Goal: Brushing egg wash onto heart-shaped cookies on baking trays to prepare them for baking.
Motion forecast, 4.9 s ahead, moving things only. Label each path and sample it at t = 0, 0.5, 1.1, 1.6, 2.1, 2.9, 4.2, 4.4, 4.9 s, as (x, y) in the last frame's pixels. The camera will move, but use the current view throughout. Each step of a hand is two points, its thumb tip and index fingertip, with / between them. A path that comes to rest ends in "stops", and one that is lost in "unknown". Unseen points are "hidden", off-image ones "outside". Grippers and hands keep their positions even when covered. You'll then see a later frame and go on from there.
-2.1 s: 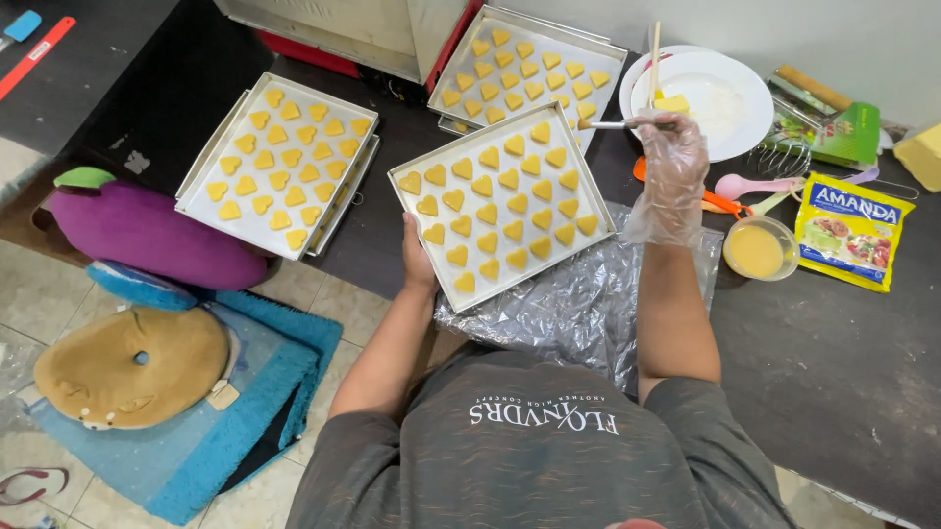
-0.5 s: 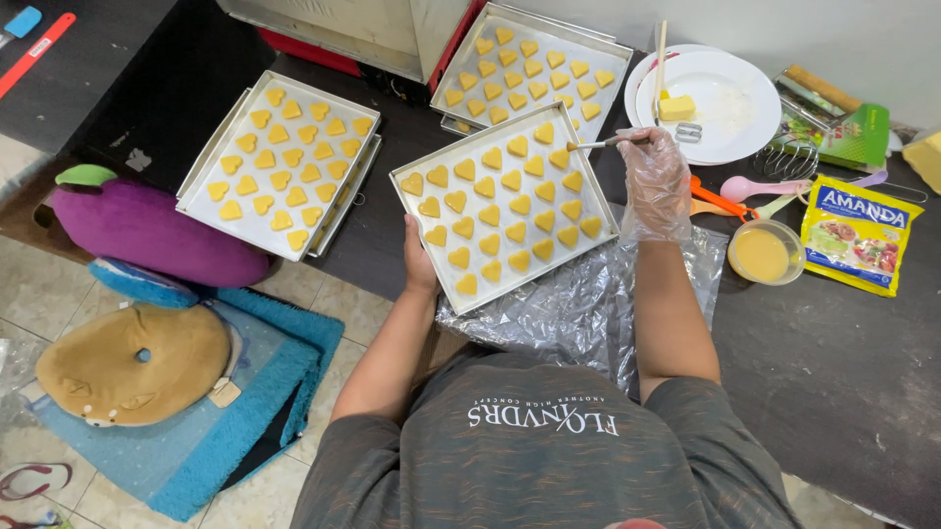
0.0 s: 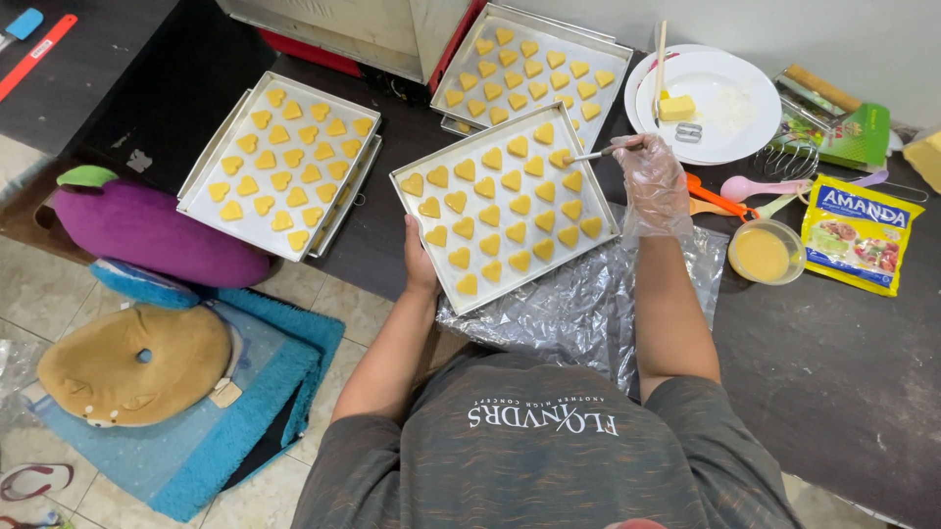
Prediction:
small pastry brush: (603, 153) (600, 155) (597, 150) (597, 151) (596, 151) (601, 148) outside (891, 236) (844, 244)
left hand: (411, 201)/(450, 194) (412, 200)/(449, 194) (413, 199)/(452, 194) (412, 200)/(450, 195) (412, 200)/(450, 194) (412, 199)/(451, 192) (415, 214)/(452, 187) stops
right hand: (617, 150)/(624, 145) (611, 150)/(619, 145) (611, 153)/(619, 148) (610, 151)/(618, 146) (610, 148)/(616, 143) (617, 149)/(624, 146) outside (922, 243)/(936, 240) (867, 239)/(855, 238)

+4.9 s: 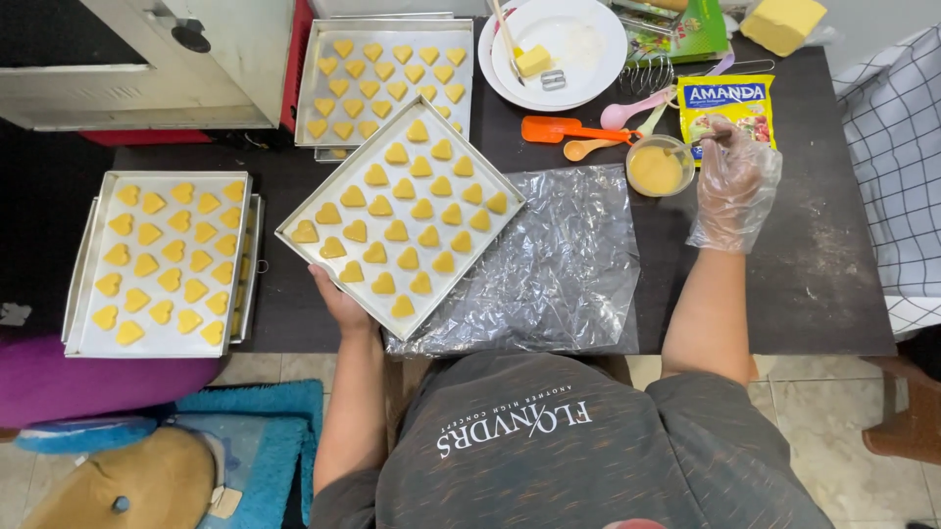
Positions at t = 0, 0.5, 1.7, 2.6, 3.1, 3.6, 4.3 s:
small pastry brush: (701, 140) (695, 143) (699, 145) (704, 142) (707, 141) (723, 136) (592, 122)
right hand: (716, 129)/(709, 131) (703, 138)/(701, 135) (724, 126)/(719, 133) (730, 134)/(731, 128) (740, 134)/(735, 132) (738, 134)/(729, 132) (627, 133)/(642, 112)

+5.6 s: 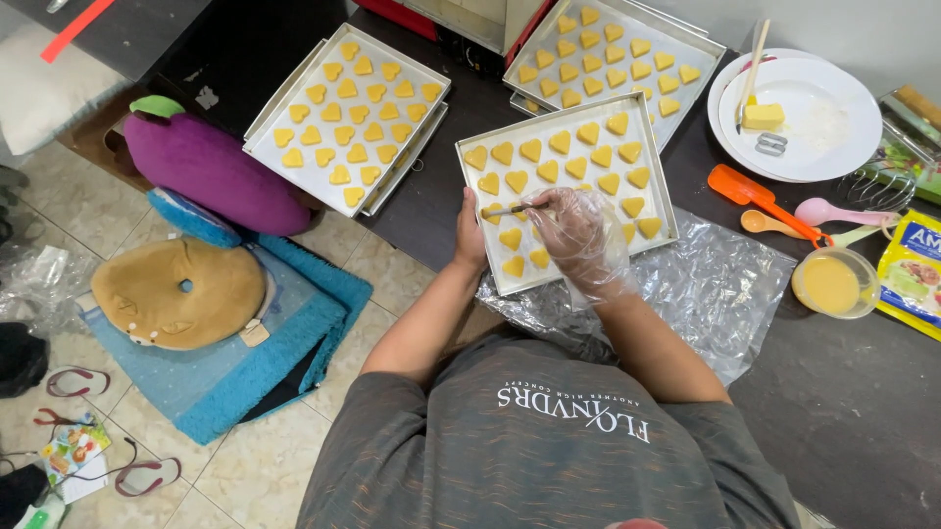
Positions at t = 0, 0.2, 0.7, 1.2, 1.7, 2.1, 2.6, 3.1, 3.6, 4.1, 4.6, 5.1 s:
right hand: (524, 209)/(534, 206) (531, 202)/(542, 202) (531, 205)/(539, 204) (542, 198)/(552, 198) (544, 196)/(555, 196) (534, 202)/(545, 201) (529, 203)/(541, 201) (533, 203)/(542, 199) stops

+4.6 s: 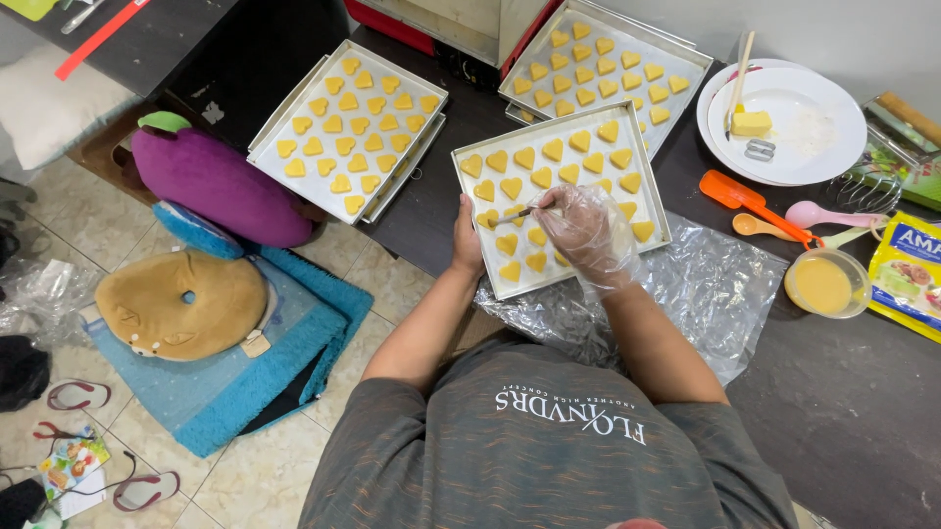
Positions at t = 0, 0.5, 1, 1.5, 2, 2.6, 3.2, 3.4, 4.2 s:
small pastry brush: (525, 213) (524, 215) (517, 213) (525, 213) (616, 160) outside (924, 286) (922, 287) (911, 289)
right hand: (531, 208)/(541, 208) (533, 209)/(542, 210) (527, 209)/(536, 211) (529, 208)/(540, 208) (625, 171)/(640, 166) outside outside outside outside

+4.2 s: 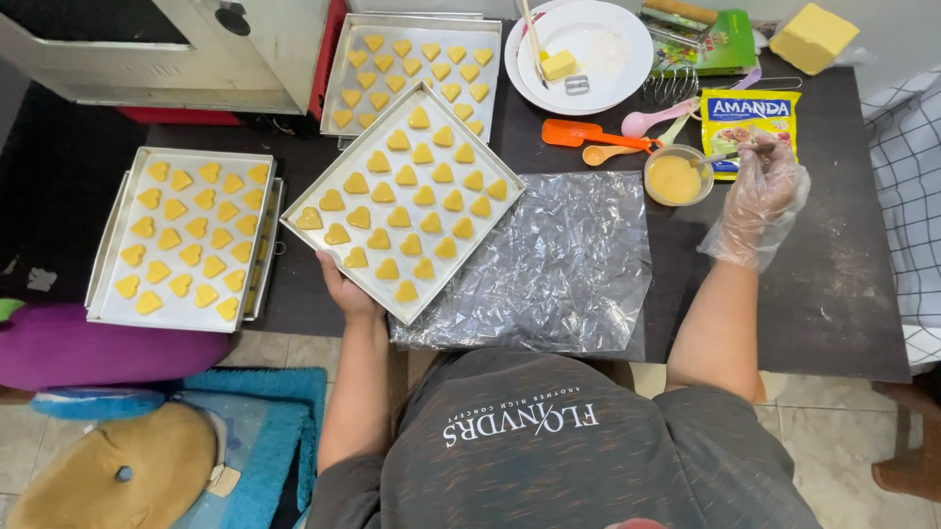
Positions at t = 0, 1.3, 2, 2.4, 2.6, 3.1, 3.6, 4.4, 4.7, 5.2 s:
small pastry brush: (728, 156) (724, 157) (721, 160) (722, 158) (728, 157) (736, 157) (751, 154) (687, 78) (441, 173) (405, 217)
right hand: (753, 145)/(752, 145) (749, 139)/(745, 145) (747, 144)/(738, 154) (748, 136)/(741, 152) (758, 141)/(753, 153) (760, 150)/(768, 143) (772, 149)/(772, 144) (727, 89)/(727, 84) (468, 172)/(482, 157) (420, 213)/(430, 198)

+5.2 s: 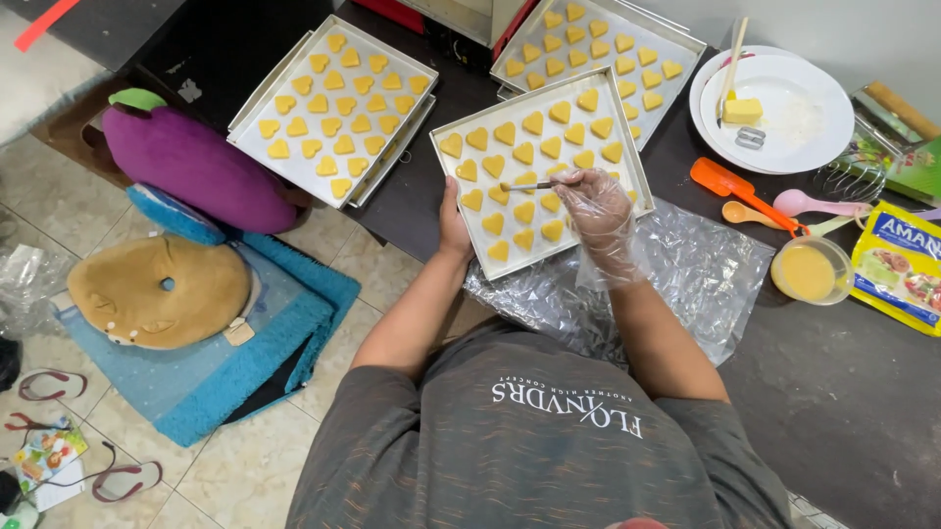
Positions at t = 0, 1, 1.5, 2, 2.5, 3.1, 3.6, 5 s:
small pastry brush: (541, 185) (531, 191) (545, 182) (533, 195) (546, 183) (543, 189) (532, 193) outside
right hand: (557, 188)/(573, 179) (544, 192)/(558, 185) (560, 184)/(575, 179) (547, 193)/(560, 184) (559, 183)/(573, 177) (557, 186)/(568, 178) (545, 194)/(559, 184) outside

